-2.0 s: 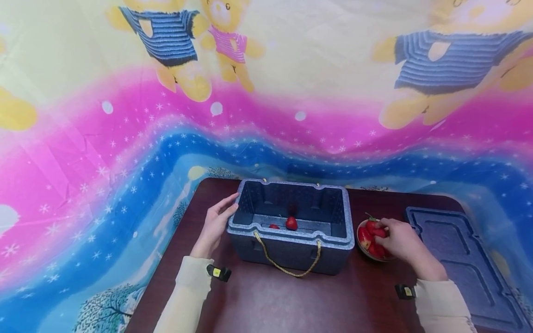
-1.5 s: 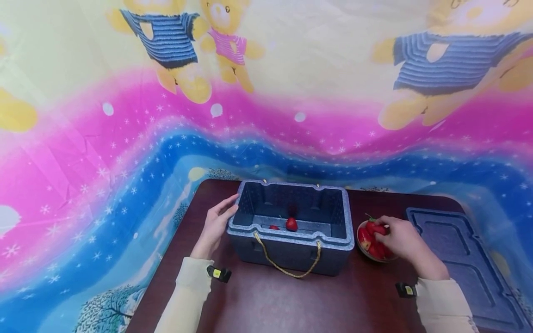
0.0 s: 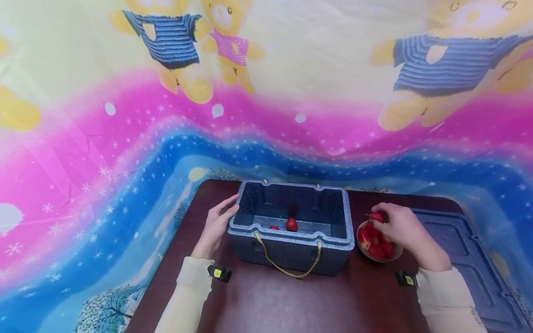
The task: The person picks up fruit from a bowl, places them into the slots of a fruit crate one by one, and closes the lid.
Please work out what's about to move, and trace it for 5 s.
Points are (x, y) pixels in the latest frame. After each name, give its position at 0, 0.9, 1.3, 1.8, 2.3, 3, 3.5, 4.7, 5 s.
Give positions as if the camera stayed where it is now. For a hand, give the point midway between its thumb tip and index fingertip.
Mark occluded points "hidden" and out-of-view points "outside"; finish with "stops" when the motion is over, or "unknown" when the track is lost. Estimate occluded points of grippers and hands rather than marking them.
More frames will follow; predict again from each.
small red strawberry: (377, 217) (375, 208) (372, 204) (368, 200) (365, 197) (357, 192) (351, 190) (331, 189) (328, 188)
right hand: (376, 219) (373, 211) (371, 208) (367, 203) (363, 201) (356, 197) (349, 194) (329, 193) (325, 193)

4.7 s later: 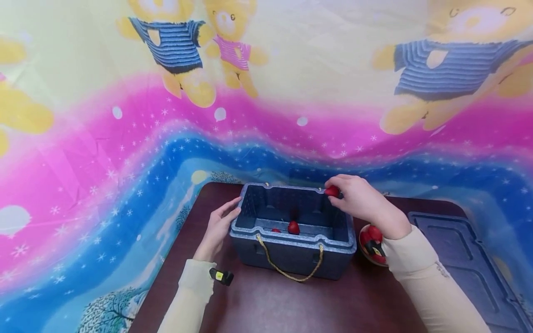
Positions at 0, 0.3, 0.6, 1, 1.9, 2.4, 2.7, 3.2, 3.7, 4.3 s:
small red strawberry: (332, 191) (330, 191) (325, 191) (320, 195) (315, 196) (313, 196) (309, 208) hidden hidden hidden
right hand: (330, 195) (327, 196) (323, 197) (318, 200) (313, 201) (312, 201) (310, 200) (311, 200) (316, 201) (357, 195)

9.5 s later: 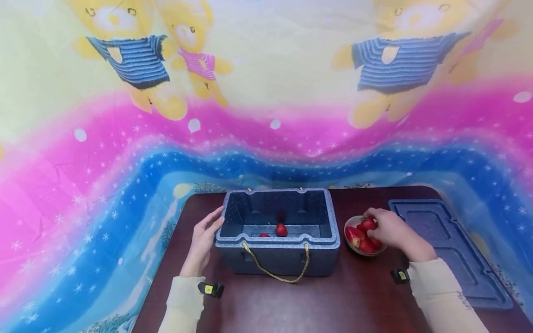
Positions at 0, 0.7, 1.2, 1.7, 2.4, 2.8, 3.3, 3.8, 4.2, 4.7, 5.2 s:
round strawberry with long stem: (368, 224) (367, 197) (362, 186) (356, 183) (345, 185) (339, 184) (330, 184) (323, 186) (316, 188) (313, 191) (308, 194)
right hand: (368, 226) (368, 200) (364, 190) (358, 187) (348, 188) (341, 187) (332, 188) (324, 189) (317, 191) (314, 195) (309, 198)

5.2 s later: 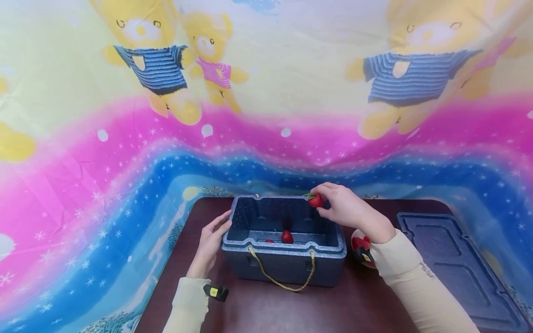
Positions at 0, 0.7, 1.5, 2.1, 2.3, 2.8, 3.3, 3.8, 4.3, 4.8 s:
round strawberry with long stem: (316, 201) (310, 201) (307, 200) (305, 198) (304, 198) (300, 199) (321, 239) stops
right hand: (316, 205) (309, 206) (306, 205) (304, 202) (303, 202) (301, 201) (306, 202) (342, 199) (375, 229) (374, 245)

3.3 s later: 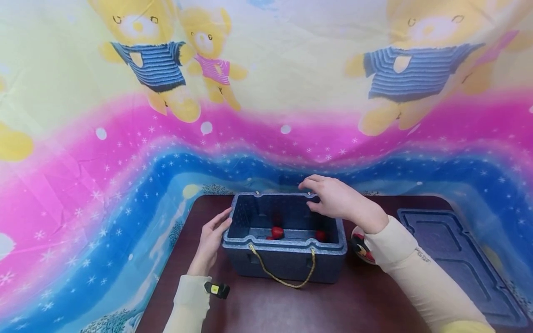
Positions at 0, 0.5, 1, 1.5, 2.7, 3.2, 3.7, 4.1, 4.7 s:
right hand: (306, 199) (343, 196) (376, 226) (374, 241) (370, 240) (370, 240) (363, 242) (369, 240) (370, 237)

